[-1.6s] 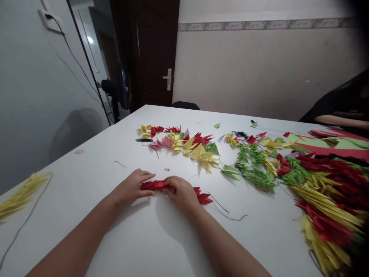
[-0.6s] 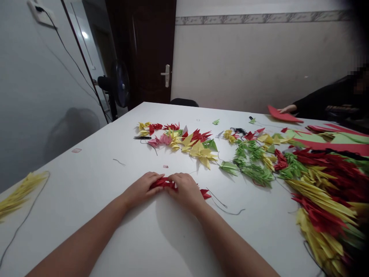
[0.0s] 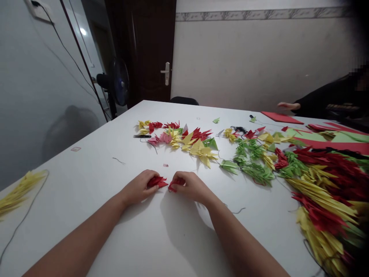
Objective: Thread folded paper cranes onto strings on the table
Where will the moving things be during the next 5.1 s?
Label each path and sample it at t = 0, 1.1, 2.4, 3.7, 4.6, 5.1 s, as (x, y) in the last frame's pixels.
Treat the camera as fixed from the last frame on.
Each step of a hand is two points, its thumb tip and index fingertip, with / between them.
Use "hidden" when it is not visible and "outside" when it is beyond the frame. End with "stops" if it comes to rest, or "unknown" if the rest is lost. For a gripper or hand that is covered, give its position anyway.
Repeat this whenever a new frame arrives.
string of red paper cranes: (165, 183) (172, 180) (175, 185) (164, 183) (166, 186) (166, 185)
left hand: (158, 186)/(160, 180) (158, 181)/(155, 175) (179, 194)/(186, 174) (154, 168)/(154, 162) (161, 187)/(165, 177) (163, 186)/(164, 179)
right hand: (175, 186)/(173, 186) (200, 167)/(197, 163) (226, 193)/(223, 196) (211, 187)/(206, 182) (174, 189)/(170, 189) (176, 192)/(169, 188)

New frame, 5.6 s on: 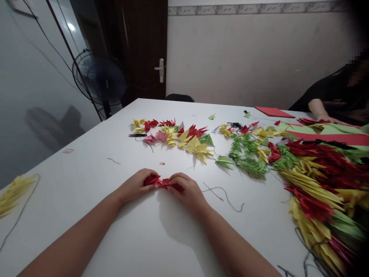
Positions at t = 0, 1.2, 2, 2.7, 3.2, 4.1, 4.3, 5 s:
string of red paper cranes: (163, 183) (163, 182) (161, 184) (159, 181) (159, 181) (179, 180) (177, 174) (168, 174)
left hand: (159, 186)/(159, 179) (161, 187)/(161, 179) (160, 190)/(162, 181) (158, 186)/(160, 178) (155, 186)/(159, 174) (181, 182)/(179, 181) (180, 178)/(178, 175) (172, 176)/(173, 169)
right hand: (172, 187)/(168, 187) (174, 185)/(168, 185) (167, 185)/(164, 184) (176, 181)/(172, 184) (174, 182)/(174, 174) (192, 185)/(189, 180) (195, 184)/(191, 183) (196, 179)/(194, 179)

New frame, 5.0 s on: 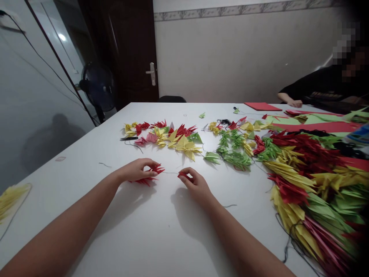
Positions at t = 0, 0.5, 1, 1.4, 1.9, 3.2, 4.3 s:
string of red paper cranes: (155, 173) (153, 177) (148, 181) (147, 181) (144, 182) (144, 184) (148, 184)
left hand: (158, 174)/(160, 168) (150, 174)/(153, 171) (146, 184)/(150, 179) unknown
right hand: (180, 176)/(180, 176) (183, 180)/(176, 176) (168, 175)/(172, 183) (165, 182)/(167, 187) (159, 181)/(161, 187) (170, 178)/(173, 184) (169, 176)/(169, 175)

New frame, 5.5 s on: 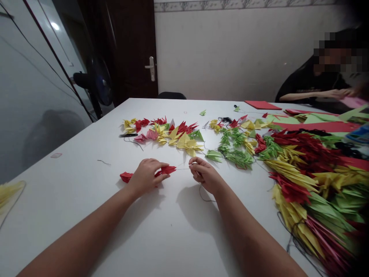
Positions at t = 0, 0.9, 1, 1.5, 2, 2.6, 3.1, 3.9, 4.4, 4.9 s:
string of red paper cranes: (158, 173) (155, 180) (155, 181) (150, 184) (146, 189) (145, 189) (147, 188) stops
left hand: (169, 174)/(169, 167) (166, 185)/(168, 177) (164, 185)/(166, 172) (150, 189)/(151, 183) (147, 192)/(149, 188) (152, 195)/(154, 188) (151, 189)/(150, 189) (151, 191)/(151, 189) (149, 191)/(155, 188) (149, 191)/(150, 188)
right hand: (190, 167)/(191, 164) (168, 177)/(169, 177) (169, 177)/(171, 177) (169, 176)/(169, 175) (168, 194)/(163, 193) (167, 192)/(162, 194) (167, 185)/(168, 185) (173, 188)/(170, 186) (174, 187)/(171, 184) (174, 185)/(170, 184)

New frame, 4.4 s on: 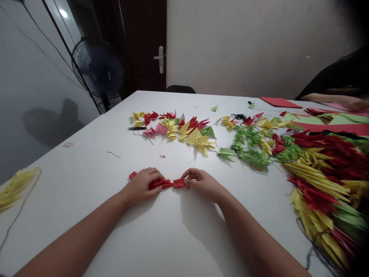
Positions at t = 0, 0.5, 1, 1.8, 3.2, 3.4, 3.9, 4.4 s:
left hand: (160, 186)/(165, 183) (160, 187)/(161, 184) (165, 188)/(165, 182) (160, 186)/(159, 185) (164, 191)/(167, 184) (168, 192)/(170, 183) (168, 190)/(168, 183) (167, 187)/(170, 180)
right hand: (186, 183)/(182, 181) (185, 182)/(181, 180) (182, 182)/(179, 181) (181, 178)/(179, 177) (176, 183)/(174, 182) (175, 182)/(174, 182) (182, 178)/(180, 176) (184, 184)/(184, 190)

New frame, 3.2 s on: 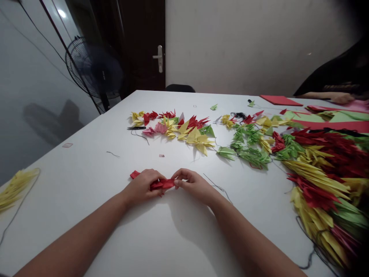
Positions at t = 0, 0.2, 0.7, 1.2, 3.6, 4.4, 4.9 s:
string of red paper cranes: (157, 184) (158, 185) (158, 183) (159, 181) (203, 165) (203, 165) (208, 163)
right hand: (175, 182)/(173, 181) (174, 181)/(173, 181) (181, 177)/(179, 175) (183, 182)/(183, 189) (225, 128)/(222, 136) (225, 128)/(222, 136) (228, 125)/(227, 132)

